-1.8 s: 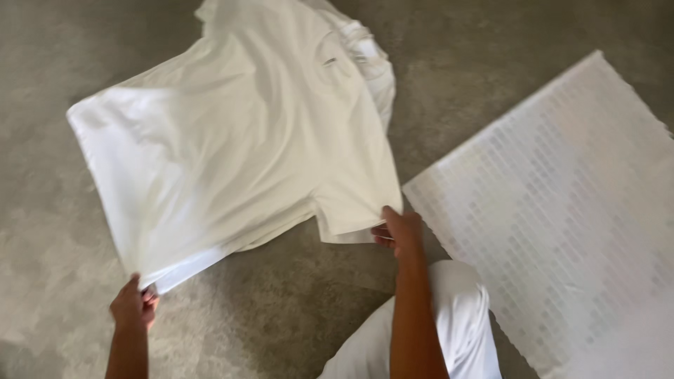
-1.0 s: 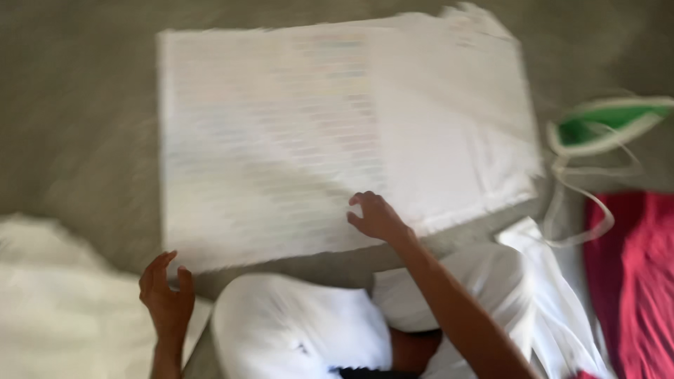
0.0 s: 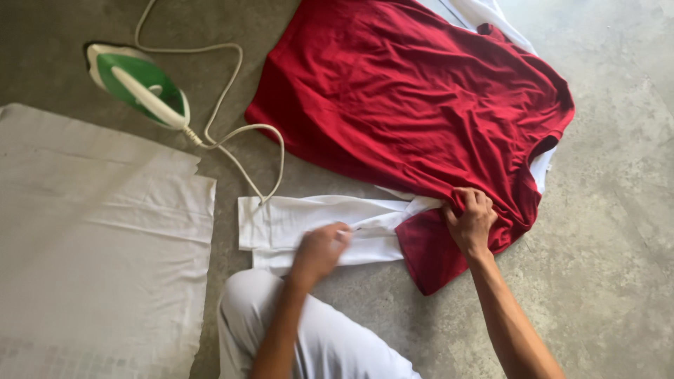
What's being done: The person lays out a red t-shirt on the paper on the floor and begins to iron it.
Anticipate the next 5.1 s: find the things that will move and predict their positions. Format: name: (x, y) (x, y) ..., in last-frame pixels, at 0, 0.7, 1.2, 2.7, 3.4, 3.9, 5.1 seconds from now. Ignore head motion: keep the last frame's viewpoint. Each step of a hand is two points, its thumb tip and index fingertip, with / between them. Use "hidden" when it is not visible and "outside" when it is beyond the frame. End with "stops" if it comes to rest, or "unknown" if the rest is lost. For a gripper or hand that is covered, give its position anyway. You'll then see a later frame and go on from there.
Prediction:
red t-shirt: (421, 111) (422, 102) (395, 96) (352, 95) (289, 116) outside outside
left hand: (346, 234)/(351, 230) (440, 233)/(436, 232) (475, 243)/(433, 210) (342, 191)/(332, 191) (345, 271)/(345, 267) outside outside
right hand: (443, 205)/(456, 191) (497, 188)/(503, 182) (449, 214)/(449, 197) (464, 84)/(458, 84) (410, 100)/(410, 105) outside (41, 337)/(5, 301)

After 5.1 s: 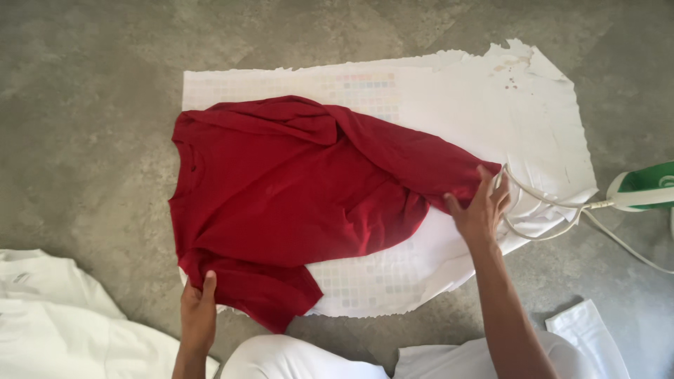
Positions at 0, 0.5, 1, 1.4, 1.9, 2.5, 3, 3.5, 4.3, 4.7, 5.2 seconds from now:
red t-shirt: (311, 189) (320, 185) (327, 191) (339, 220) (355, 208) (355, 208) (357, 198) (353, 170) (332, 184) (339, 187) (358, 191)
left hand: (209, 272)/(212, 265) (183, 275)/(186, 274) (189, 307)/(200, 302) (204, 357)/(197, 355) (256, 238)/(231, 214) (280, 191)/(270, 161) (273, 100)/(276, 94) (282, 93)/(281, 71) (352, 259)/(359, 226) (401, 294)/(407, 264) (246, 268)/(249, 247)
right hand: (446, 196)/(479, 168) (512, 83)/(513, 79) (480, 190)/(481, 194) (507, 269)/(520, 286) (541, 249)/(551, 228) (492, 217)/(491, 200) (460, 107)/(457, 103) (455, 102)/(458, 89) (493, 229)/(504, 226) (513, 250)/(509, 262) (533, 267)/(533, 277)

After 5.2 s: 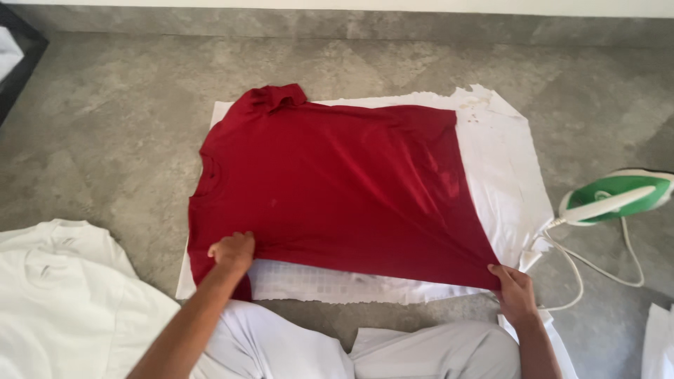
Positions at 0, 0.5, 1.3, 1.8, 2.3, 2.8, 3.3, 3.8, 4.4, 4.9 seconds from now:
red t-shirt: (337, 189) (343, 215) (347, 222) (346, 219) (339, 218) (340, 231) (344, 239) (342, 230) stops
left hand: (242, 252)/(247, 237) (220, 304)/(231, 292) (275, 156)/(275, 125) (267, 103)/(255, 77) (225, 183)/(197, 176) (223, 220)/(214, 229) (199, 248)/(205, 262) (259, 187)/(255, 173) (291, 208)/(288, 185) (292, 210)/(288, 185)
right hand: (489, 267)/(489, 276) (501, 283)/(496, 277) (446, 178)/(454, 165) (450, 136)/(455, 138) (466, 194)/(491, 192) (465, 227)/(472, 237) (501, 248)/(503, 260) (445, 182)/(455, 168) (430, 195)/(442, 174) (438, 206)/(448, 184)

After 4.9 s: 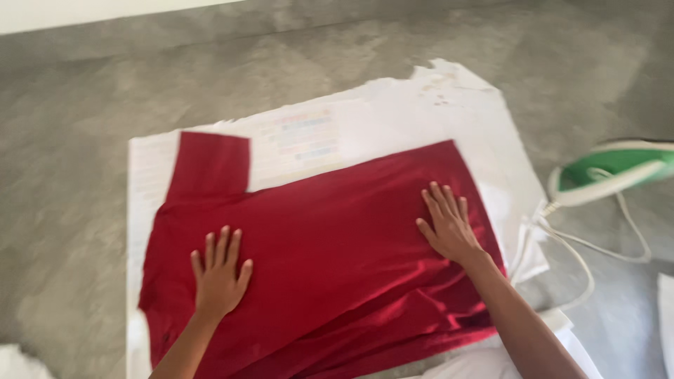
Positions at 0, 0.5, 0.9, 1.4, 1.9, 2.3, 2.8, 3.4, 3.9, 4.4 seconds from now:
green and white iron: (613, 173) (613, 173) (607, 158) (431, 201) (337, 221) (337, 234) (345, 227) (405, 205) (447, 199) (445, 197)
left hand: (249, 261)/(237, 231) (266, 263)/(277, 236) (266, 268)/(279, 241) (205, 302)/(193, 275) (186, 309)/(170, 284) stops
right hand: (419, 219)/(425, 190) (574, 195)/(605, 194) (579, 179)/(590, 174) (426, 198)/(435, 186) (309, 218)/(333, 210) (306, 242)/(327, 227) (322, 232)/(333, 221) (372, 191)/(402, 190) (424, 189)/(448, 190) (423, 194)/(439, 185)

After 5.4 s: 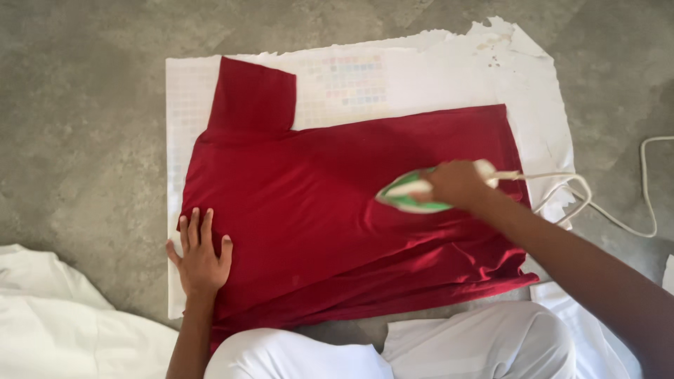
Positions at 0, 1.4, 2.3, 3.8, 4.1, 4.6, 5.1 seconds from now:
green and white iron: (430, 189) (366, 229) (238, 225) (293, 180) (282, 190) (336, 154) (318, 159)
left hand: (225, 238)/(210, 212) (215, 256)/(199, 238) (220, 277)/(200, 260) (218, 281)/(203, 257) (216, 281)/(202, 257) (223, 276)/(212, 247) (362, 278)/(374, 255)
right hand: (413, 200)/(424, 184) (338, 231)/(360, 212) (213, 222)/(205, 205) (273, 176)/(267, 160) (260, 197)/(254, 180) (312, 148)/(318, 132) (291, 152)/(298, 138)

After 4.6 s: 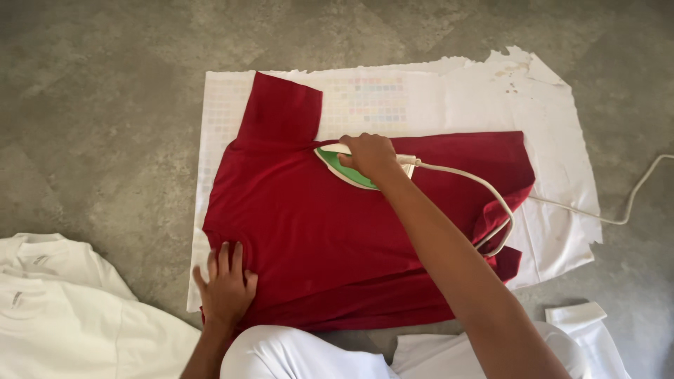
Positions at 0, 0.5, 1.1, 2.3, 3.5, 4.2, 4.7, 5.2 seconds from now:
green and white iron: (360, 164) (343, 168) (334, 172) (313, 201) (266, 183) (286, 187) (363, 206) (338, 183)
left hand: (246, 274)/(238, 246) (378, 287)/(391, 266) (476, 315)/(478, 305) (448, 294)/(457, 275) (247, 242)/(226, 216) (247, 245)/(226, 221) (258, 268)/(241, 241) (262, 221)/(242, 197)
right hand: (338, 157)/(344, 143) (319, 160)/(325, 148) (313, 170)/(315, 158) (293, 213)/(291, 201) (238, 171)/(253, 159) (259, 177)/(270, 164) (341, 196)/(348, 179) (315, 183)/(333, 169)

